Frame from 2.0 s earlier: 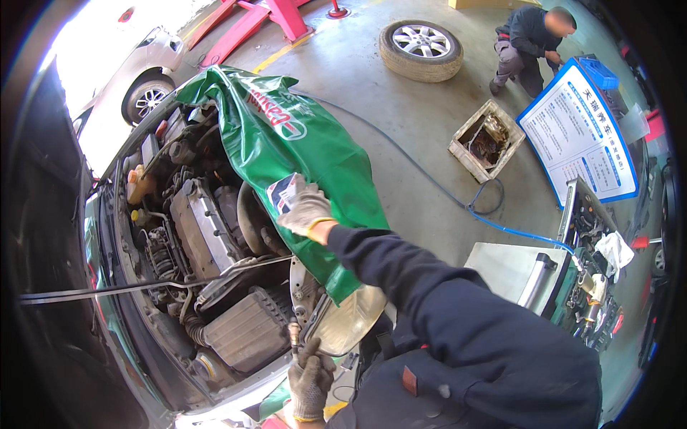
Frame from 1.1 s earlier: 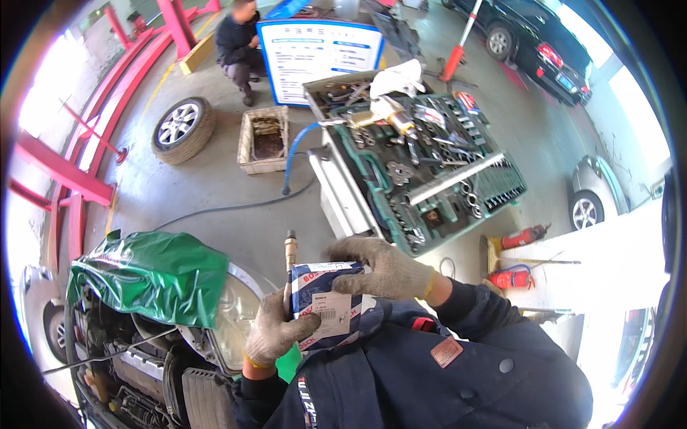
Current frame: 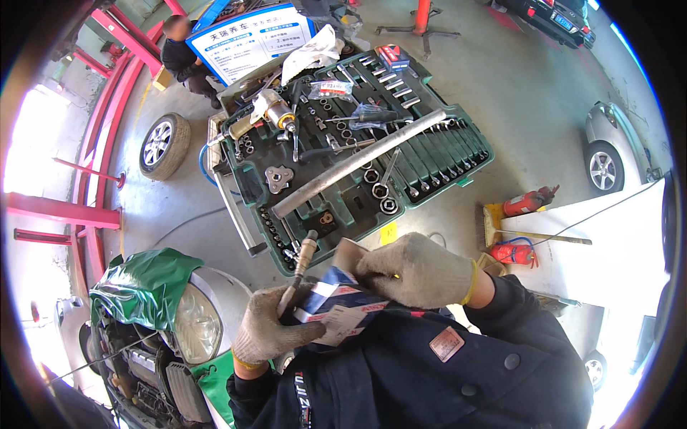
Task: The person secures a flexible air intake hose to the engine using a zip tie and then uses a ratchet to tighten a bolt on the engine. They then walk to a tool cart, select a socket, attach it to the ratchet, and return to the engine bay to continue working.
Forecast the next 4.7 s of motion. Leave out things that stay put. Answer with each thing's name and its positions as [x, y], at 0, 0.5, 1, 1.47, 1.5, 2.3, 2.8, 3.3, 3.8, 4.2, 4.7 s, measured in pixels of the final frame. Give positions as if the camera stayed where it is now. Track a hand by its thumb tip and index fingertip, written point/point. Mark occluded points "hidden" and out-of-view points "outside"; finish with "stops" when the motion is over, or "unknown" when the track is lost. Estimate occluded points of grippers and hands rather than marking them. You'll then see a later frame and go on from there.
blue and white Bosch cardboard box: [339, 304] [340, 310] [305, 211] [329, 145] stops
old oxygen sensor with grey cable: [306, 253] [335, 261] [290, 196] [255, 142] [255, 143] [282, 202] [330, 222] [274, 236] [353, 235] [371, 317] [421, 366]
new oxygen sensor with blue cable: hidden hidden [423, 174] [462, 158] [466, 157] [370, 212] [379, 258] [358, 245] [413, 231] [407, 324] [450, 376]
small translucent plastic sensor cap: hidden hidden hidden hidden hidden [370, 197] [380, 248] [399, 156] [403, 148] stops
left hand: [322, 330]/[316, 290] [332, 315]/[317, 292] [280, 214]/[282, 206] [240, 176]/[262, 178] [231, 182]/[256, 183] [358, 235]/[359, 212] [365, 267]/[367, 247] [343, 271]/[343, 242] [353, 303]/[357, 281] [354, 344]/[353, 338] [399, 388]/[395, 380]
right hand: [370, 289]/[358, 278] [359, 309]/[341, 306] [468, 150]/[450, 163] [503, 113]/[476, 120] [512, 112]/[483, 118] [404, 180]/[399, 207] [383, 230]/[391, 241] [391, 160]/[396, 158] [403, 227]/[376, 225] [373, 346]/[362, 316] [416, 407]/[411, 379]

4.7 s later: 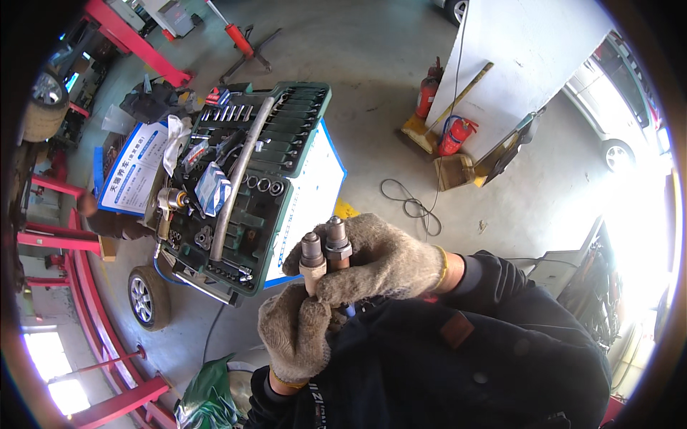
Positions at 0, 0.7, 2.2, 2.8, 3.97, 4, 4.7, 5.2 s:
old oxygen sensor with grey cable: [312, 261] [431, 203] [458, 183] [450, 185] [443, 135] [442, 126] [411, 29] [381, 29]
new oxygen sensor with blue cable: [338, 247] [464, 188] [480, 167] [473, 173] [455, 136] [455, 128] [418, 34] [387, 30]
left hand: [325, 298]/[327, 296] [435, 214]/[418, 221] [471, 221]/[459, 200] [477, 226]/[455, 224] [458, 184]/[443, 194] [453, 175]/[440, 186] [405, 83]/[411, 104] [380, 38]/[393, 51]
right hand: [320, 297]/[308, 277] [470, 218]/[438, 196] [501, 185]/[466, 190] [488, 191]/[461, 203] [466, 126]/[448, 147] [462, 115]/[443, 134] [411, 29]/[405, 34] [382, 37]/[382, 40]

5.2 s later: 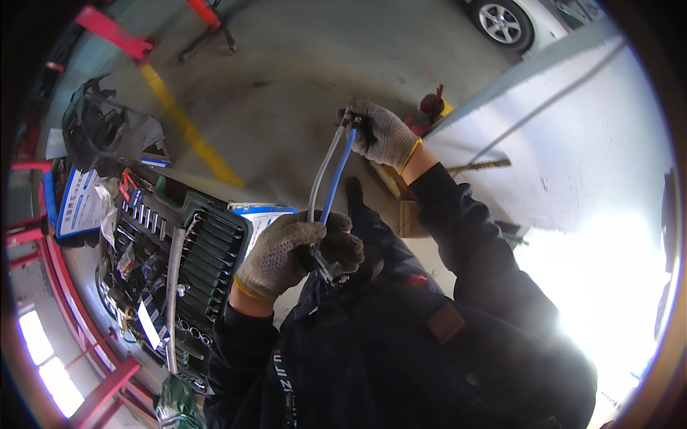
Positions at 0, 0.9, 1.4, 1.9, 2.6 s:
old oxygen sensor with grey cable: [346, 119] [305, 49] [233, 88] [203, 81] [185, 108]
new oxygen sensor with blue cable: [355, 124] [313, 50] [236, 84] [207, 73] [187, 100]
left hand: [316, 224]/[342, 223] [298, 106]/[313, 126] [237, 83]/[250, 83] [207, 76]/[216, 74] [184, 104]/[193, 103]
right hand: [353, 104]/[351, 112] [308, 50]/[307, 57] [277, 68]/[285, 85] [210, 59]/[213, 74] [225, 3]/[224, 16]

